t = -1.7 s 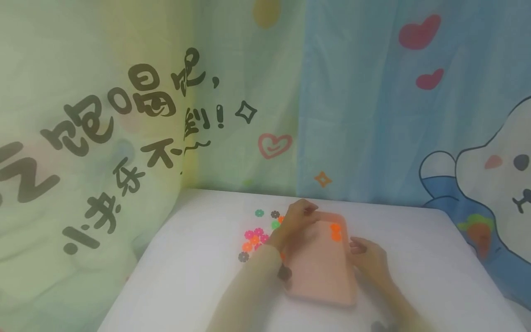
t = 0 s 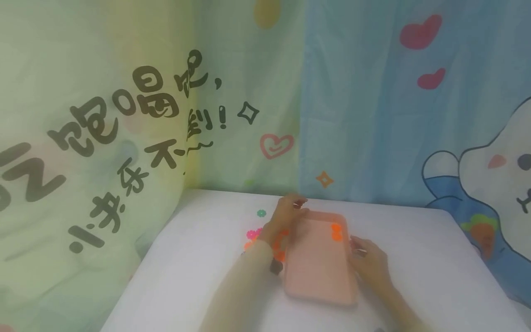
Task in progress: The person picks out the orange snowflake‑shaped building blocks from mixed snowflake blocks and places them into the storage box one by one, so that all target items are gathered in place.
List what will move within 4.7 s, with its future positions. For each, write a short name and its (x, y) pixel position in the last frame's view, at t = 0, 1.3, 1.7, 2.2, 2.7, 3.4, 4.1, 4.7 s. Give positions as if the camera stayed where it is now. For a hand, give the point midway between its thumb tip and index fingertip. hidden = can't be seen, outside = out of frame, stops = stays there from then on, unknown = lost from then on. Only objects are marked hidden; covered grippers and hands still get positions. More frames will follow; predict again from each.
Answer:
left hand: (312, 204) (292, 217) stops

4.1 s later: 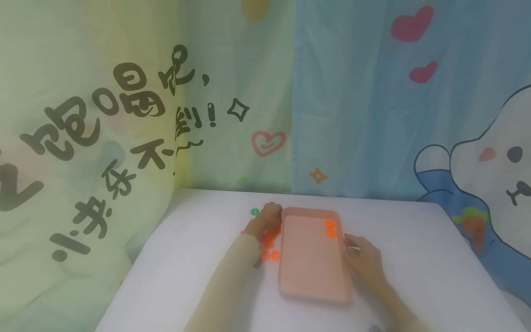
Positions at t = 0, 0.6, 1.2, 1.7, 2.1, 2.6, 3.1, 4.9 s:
orange snowflake block: hidden hidden (280, 219) (279, 218) (277, 215) (281, 205) (295, 201) (331, 238)
left hand: (286, 217) (288, 215) (286, 218) (287, 218) (285, 213) (287, 203) (303, 200) (336, 239)

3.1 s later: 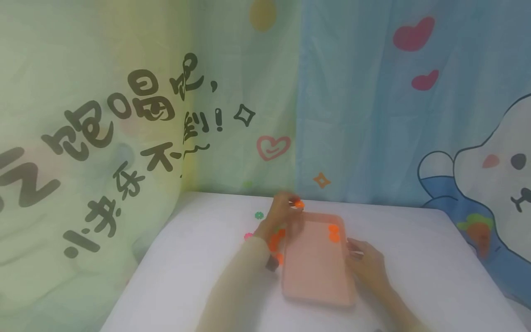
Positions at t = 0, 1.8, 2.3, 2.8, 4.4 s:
orange snowflake block: (299, 205) (335, 242) (337, 247) hidden (337, 248)
left hand: (306, 204) (340, 243) (340, 246) unknown

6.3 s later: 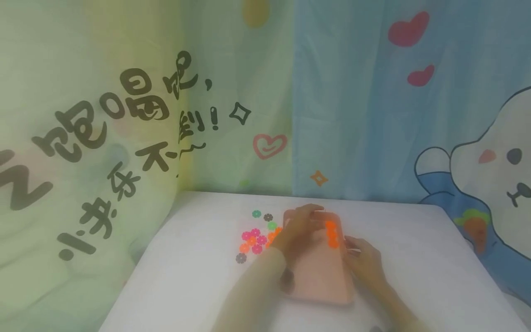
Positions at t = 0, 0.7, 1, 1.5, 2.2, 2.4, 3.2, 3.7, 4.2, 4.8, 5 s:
left hand: (326, 213) (298, 202) (290, 204) (291, 204) (288, 208) (285, 215) (287, 228) stops

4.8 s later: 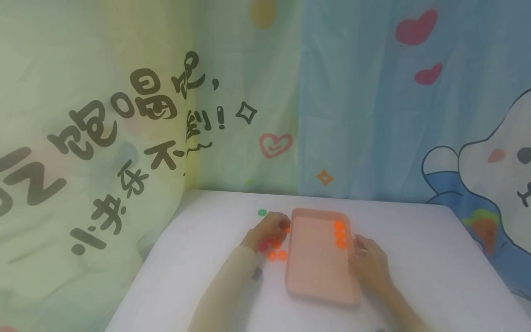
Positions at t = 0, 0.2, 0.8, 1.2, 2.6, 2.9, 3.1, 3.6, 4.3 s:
orange snowflake block: (287, 231) (287, 231) (287, 231) (287, 231) (286, 229) (286, 230) (286, 228) (286, 228) (283, 221)

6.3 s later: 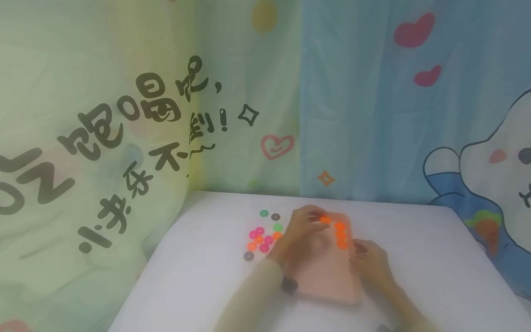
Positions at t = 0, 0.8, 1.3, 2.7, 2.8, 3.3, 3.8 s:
orange snowflake block: (325, 219) (338, 221) (338, 230) hidden (341, 251) stops
left hand: (332, 216) (343, 219) (344, 232) unknown

